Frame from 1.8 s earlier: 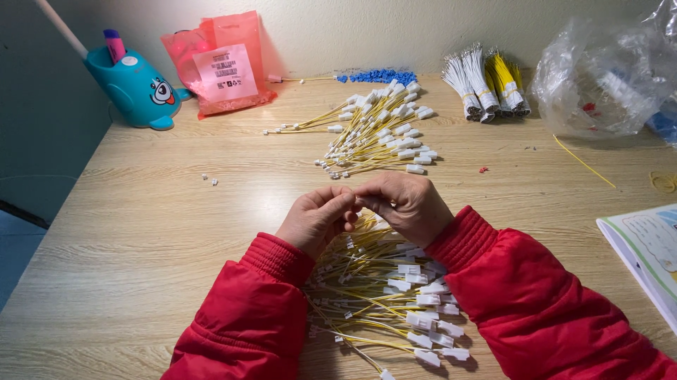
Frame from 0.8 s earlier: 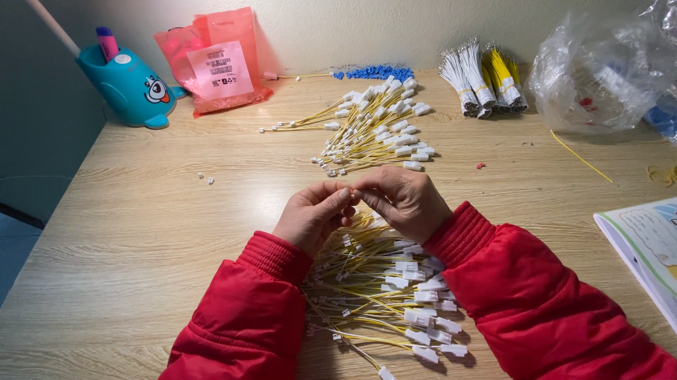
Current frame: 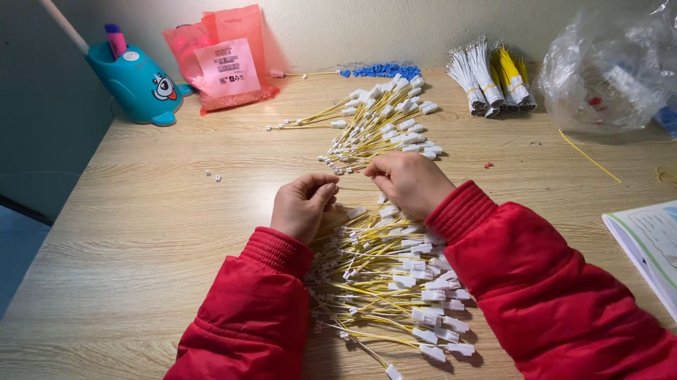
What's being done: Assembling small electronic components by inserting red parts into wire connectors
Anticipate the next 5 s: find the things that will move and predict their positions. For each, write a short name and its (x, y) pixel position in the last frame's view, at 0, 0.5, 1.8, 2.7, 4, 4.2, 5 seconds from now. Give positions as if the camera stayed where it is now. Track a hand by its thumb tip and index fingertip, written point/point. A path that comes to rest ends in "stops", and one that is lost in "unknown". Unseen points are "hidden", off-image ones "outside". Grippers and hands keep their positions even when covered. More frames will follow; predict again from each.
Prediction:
yellow wire with white connectors: (370, 191) (369, 192) (373, 190) (389, 197) (391, 200) stops
left hand: (335, 186)/(337, 178) (339, 188)/(342, 183) (347, 186)/(347, 178) (357, 192)/(348, 177) (356, 198)/(349, 175) stops
right hand: (375, 174)/(370, 176) (356, 170)/(360, 172) (373, 188)/(373, 184) (366, 192)/(360, 179) (362, 195)/(360, 181) (362, 194)/(361, 193) (373, 194)/(364, 196)

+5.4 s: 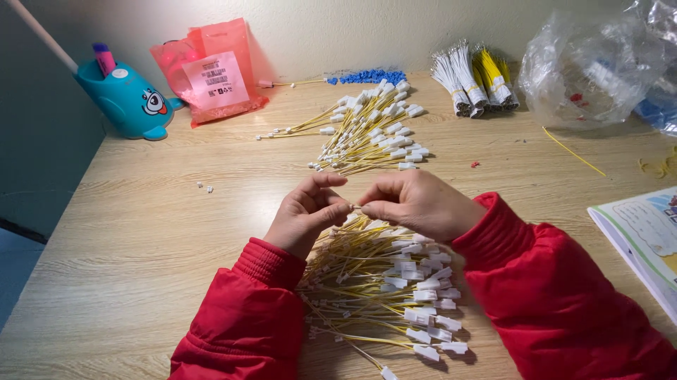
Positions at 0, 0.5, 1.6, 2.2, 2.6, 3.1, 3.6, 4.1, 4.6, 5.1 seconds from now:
yellow wire with white connectors: hidden (374, 164) (376, 180) (368, 183) (369, 183) (371, 183) (369, 186) (371, 185) (355, 188) (365, 197)
tiny red insert: hidden hidden hidden hidden hidden hidden hidden (425, 163) (354, 179) (341, 195)
left hand: (349, 208)/(343, 180) (338, 204)/(339, 195) (327, 191)/(329, 183) (327, 193)/(326, 191) (328, 193)/(327, 192) (329, 194)/(327, 193) (331, 196)/(330, 194) (331, 195)/(329, 193) (334, 194)/(331, 191) (333, 196)/(326, 186)
right hand: (365, 207)/(353, 212) (398, 171)/(403, 164) (414, 171)/(411, 179) (484, 151)/(483, 154) (486, 166)/(474, 167) (476, 173)/(472, 172) (467, 173)/(468, 177) (426, 164)/(426, 167) (353, 181)/(354, 179) (348, 193)/(336, 180)

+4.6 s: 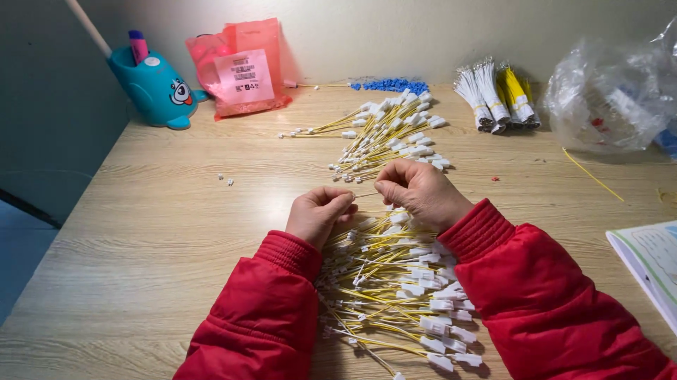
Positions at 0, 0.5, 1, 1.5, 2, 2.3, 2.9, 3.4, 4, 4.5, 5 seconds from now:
yellow wire with white connectors: (374, 193) (385, 203) (383, 202) (385, 202) (382, 203) (384, 204) (385, 205) (386, 206) (398, 215) stops
tiny red insert: (376, 184) (363, 199) (358, 198) (357, 196) (353, 196) hidden hidden hidden hidden hidden hidden
left hand: (352, 197)/(349, 194) (353, 199)/(345, 188) (351, 197)/(344, 187) (348, 197)/(341, 183) (345, 197)/(339, 182) (347, 199)/(341, 181) (350, 199)/(344, 179) (351, 200)/(345, 178) (355, 207)/(355, 187) (351, 205)/(354, 188) (350, 193)/(349, 183)
right hand: (374, 186)/(375, 184) (369, 198)/(359, 184) (362, 198)/(352, 181) (360, 197)/(359, 193) (356, 197)/(354, 199) (357, 199)/(357, 202) (356, 201)/(356, 203) (367, 200)/(360, 199) (409, 176)/(398, 182) (416, 173)/(420, 173) (411, 184)/(419, 183)

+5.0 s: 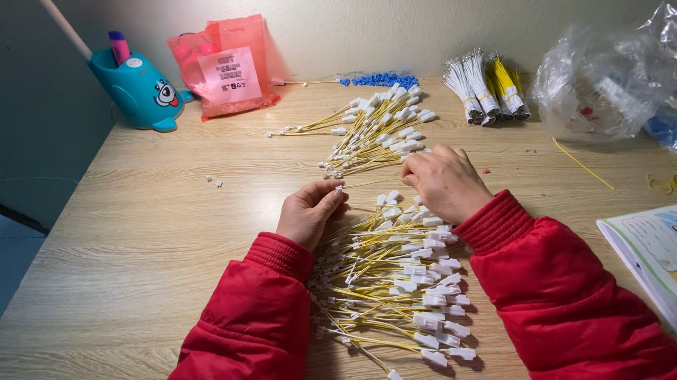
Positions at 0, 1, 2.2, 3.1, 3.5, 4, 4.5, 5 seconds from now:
yellow wire with white connectors: (381, 182) (383, 192) (385, 194) (380, 204) stops
tiny red insert: hidden hidden (453, 154) (350, 198) (348, 199) (345, 200) (345, 199) hidden
left hand: (341, 194)/(341, 183) (342, 194)/(338, 191) (344, 197)/(338, 195) (341, 197)/(335, 185) (340, 198)/(332, 183) (337, 198)/(329, 182) (334, 197)/(327, 180) (338, 200)/(332, 182)
right hand: (403, 182)/(411, 181) (505, 172)/(486, 175) (454, 158)/(456, 157) (352, 197)/(352, 199) (345, 198)/(338, 186) (345, 197)/(344, 195) (343, 196)/(344, 201) (343, 201)/(345, 204)

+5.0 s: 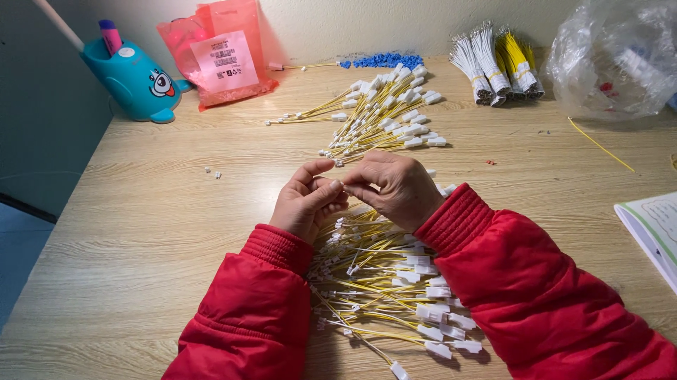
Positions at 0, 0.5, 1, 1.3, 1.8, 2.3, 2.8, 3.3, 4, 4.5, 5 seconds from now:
yellow wire with white connectors: hidden hidden hidden (378, 151) (373, 151) (376, 166) (379, 177) (377, 176) (378, 178) stops
tiny red insert: hidden hidden hidden hidden hidden (489, 160) (489, 160) (489, 160) (485, 153) (375, 166) (340, 175)
left hand: (337, 185)/(331, 167) (338, 185)/(331, 163) (338, 188)/(332, 161) (337, 191)/(341, 173) (329, 183)/(322, 162) (333, 174)/(333, 165) (332, 181)/(330, 166) (331, 180)/(330, 167) (333, 182)/(331, 169) (340, 181)/(340, 170) (346, 179)/(347, 174)
right hand: (340, 186)/(342, 189) (351, 184)/(344, 183) (377, 177)/(366, 187) (394, 145)/(394, 144) (382, 147)/(392, 146) (383, 163)/(394, 161) (433, 138)/(434, 135) (497, 160)/(493, 162) (485, 154)/(486, 159) (377, 162)/(376, 167) (341, 171)/(341, 174)

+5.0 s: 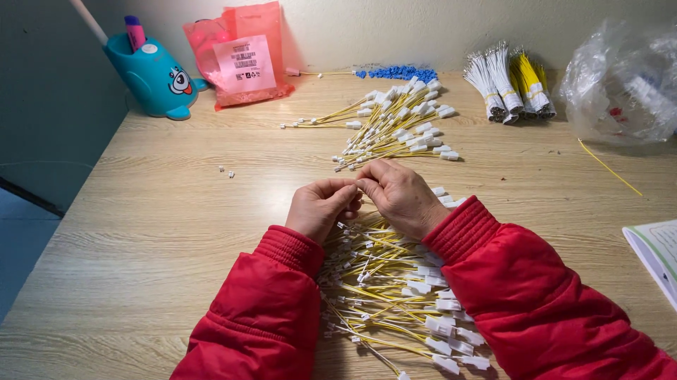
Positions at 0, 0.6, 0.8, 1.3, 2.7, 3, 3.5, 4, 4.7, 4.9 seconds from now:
left hand: (359, 188)/(360, 183) (354, 187)/(355, 185) (353, 187)/(353, 185) (356, 193)/(356, 190) (348, 193)/(340, 173) (348, 193)/(342, 174) (350, 192)/(343, 172) (355, 196)/(350, 172) (346, 201)/(344, 168) (345, 199)/(340, 167)
right hand: (357, 179)/(357, 182) (356, 183)/(356, 183) (355, 184)/(352, 182) (352, 186)/(347, 187) (355, 193)/(356, 195) (354, 195)/(354, 194) (367, 189)/(360, 186) (365, 200)/(361, 198) (392, 145)/(392, 144) (382, 142)/(383, 142)

